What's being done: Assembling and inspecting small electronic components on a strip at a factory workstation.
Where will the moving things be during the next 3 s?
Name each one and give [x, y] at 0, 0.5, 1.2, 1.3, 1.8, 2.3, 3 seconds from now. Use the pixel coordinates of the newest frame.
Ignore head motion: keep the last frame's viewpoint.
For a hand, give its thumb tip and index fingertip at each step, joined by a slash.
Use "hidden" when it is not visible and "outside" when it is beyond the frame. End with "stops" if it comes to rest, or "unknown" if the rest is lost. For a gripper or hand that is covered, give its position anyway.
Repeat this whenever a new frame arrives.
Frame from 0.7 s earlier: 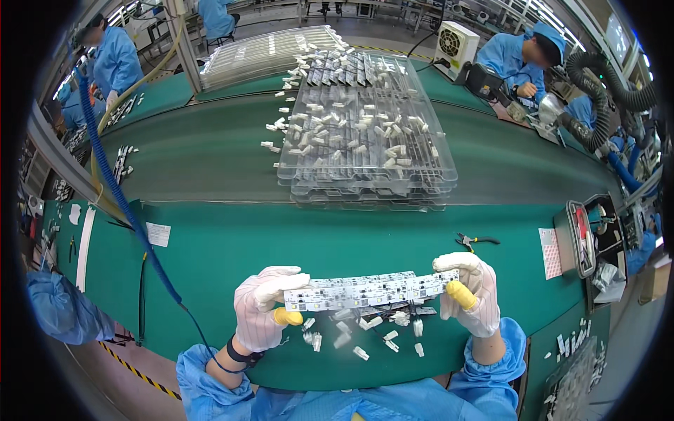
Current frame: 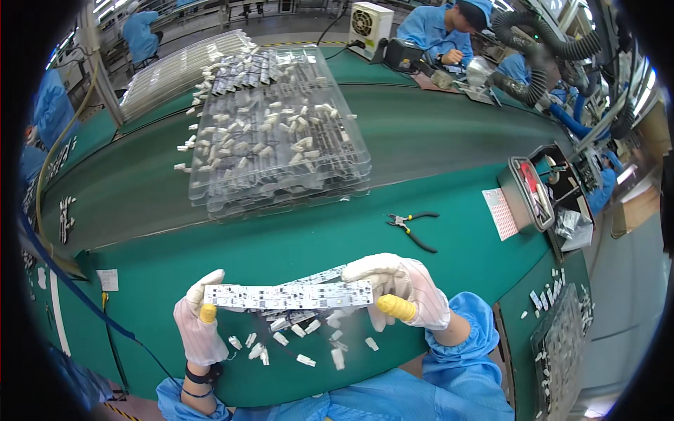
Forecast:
left hand: [213, 297]/[215, 275] [218, 315]/[210, 280] [217, 300]/[212, 274] [219, 308]/[219, 282] [220, 316]/[221, 286] [210, 290]/[210, 270] [215, 328]/[219, 294]
right hand: [374, 304]/[350, 268] [368, 277]/[354, 254] [370, 287]/[356, 261] [372, 273]/[357, 251] [374, 268]/[359, 248] [366, 301]/[342, 269] [362, 256]/[346, 245]

